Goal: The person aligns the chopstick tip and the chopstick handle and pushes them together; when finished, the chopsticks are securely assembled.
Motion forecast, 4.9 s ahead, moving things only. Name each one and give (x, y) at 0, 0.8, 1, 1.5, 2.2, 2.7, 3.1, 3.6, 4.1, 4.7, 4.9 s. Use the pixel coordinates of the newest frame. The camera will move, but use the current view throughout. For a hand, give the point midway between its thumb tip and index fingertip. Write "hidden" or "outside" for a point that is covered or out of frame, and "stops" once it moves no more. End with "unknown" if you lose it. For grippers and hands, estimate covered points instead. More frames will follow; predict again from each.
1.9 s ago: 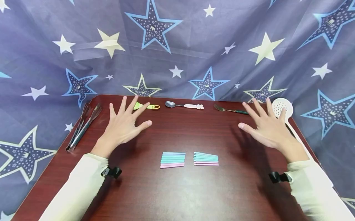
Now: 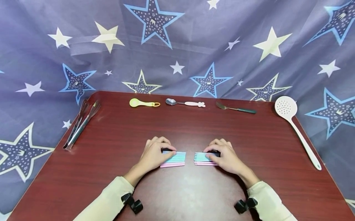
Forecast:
blue chopstick handle: (174, 152) (174, 152) (173, 152) (171, 148) (178, 138) (179, 137) stops
blue chopstick tip: (206, 153) (207, 154) (207, 153) (210, 152) (206, 138) (204, 138) stops
left hand: (173, 152) (172, 151) (172, 151) (170, 146) (176, 137) (178, 137) (178, 138) stops
right hand: (202, 154) (202, 154) (202, 154) (203, 152) (198, 139) stops

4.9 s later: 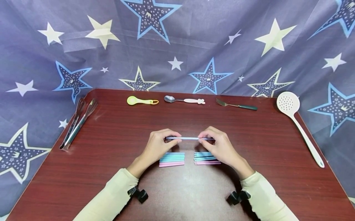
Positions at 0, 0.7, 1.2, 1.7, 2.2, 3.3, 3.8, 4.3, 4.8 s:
blue chopstick handle: (179, 138) (179, 138) (172, 133) (158, 120) (151, 116) stops
blue chopstick tip: (202, 139) (202, 139) (196, 132) (181, 116) (172, 112) (168, 110) stops
left hand: (178, 138) (178, 139) (171, 133) (158, 119) (151, 116) (148, 114) (148, 111) (162, 126) (172, 148)
right hand: (195, 139) (195, 138) (208, 132) (202, 147) (200, 152) stops

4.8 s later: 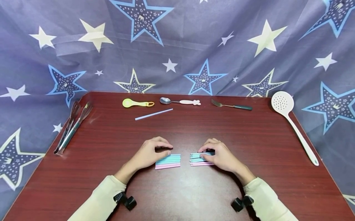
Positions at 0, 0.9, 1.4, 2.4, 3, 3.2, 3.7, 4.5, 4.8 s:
blue chopstick handle: (170, 155) (170, 155) (169, 155) (167, 150) (172, 145) (172, 143) (173, 144) stops
blue chopstick tip: (202, 153) (202, 153) (202, 154) (204, 153) (202, 144) (201, 143) (199, 145) stops
left hand: (168, 150) (169, 154) (169, 154) (167, 148) (172, 144) (173, 142) (174, 143) stops
right hand: (196, 154) (196, 155) (196, 155) (197, 152) (194, 145) (193, 144) (192, 145) stops

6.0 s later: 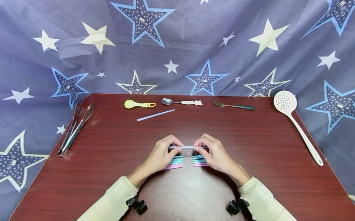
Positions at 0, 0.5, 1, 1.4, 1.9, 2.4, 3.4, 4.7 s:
blue chopstick handle: (179, 147) (177, 145) (156, 130) (149, 123) (150, 122) (150, 120) (147, 121) (147, 121)
blue chopstick tip: (199, 147) (197, 147) (176, 126) (167, 118) stops
left hand: (179, 147) (177, 146) (155, 129) (147, 122) (149, 122) (148, 120) (167, 142) (170, 155)
right hand: (191, 148) (196, 148) (201, 151) (200, 154) stops

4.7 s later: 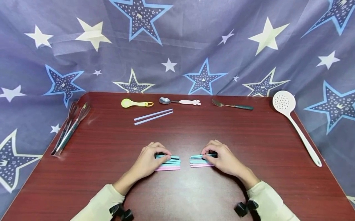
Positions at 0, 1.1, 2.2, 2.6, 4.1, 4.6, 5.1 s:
teal chopstick handle: (168, 157) (171, 141) (173, 143) (173, 143) (175, 145) stops
teal chopstick tip: (203, 155) (202, 140) (199, 143) (198, 143) (198, 146) stops
left hand: (168, 156) (172, 141) (174, 142) (174, 143) (175, 146) stops
right hand: (199, 156) (197, 140) (195, 144) (194, 144) (191, 147) stops

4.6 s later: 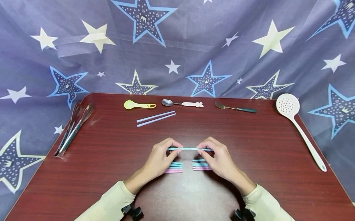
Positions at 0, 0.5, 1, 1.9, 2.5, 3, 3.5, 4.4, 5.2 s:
teal chopstick handle: (180, 149) (180, 149) (179, 148) (160, 139) (151, 128) (149, 126) stops
teal chopstick tip: (201, 149) (201, 149) (201, 149) (184, 138) (172, 122) (169, 120) stops
left hand: (179, 149) (179, 149) (178, 149) (153, 140) (145, 129) (143, 128) (143, 127) (171, 159) (170, 158)
right hand: (194, 150) (194, 151) (193, 150) (202, 146) (200, 158) stops

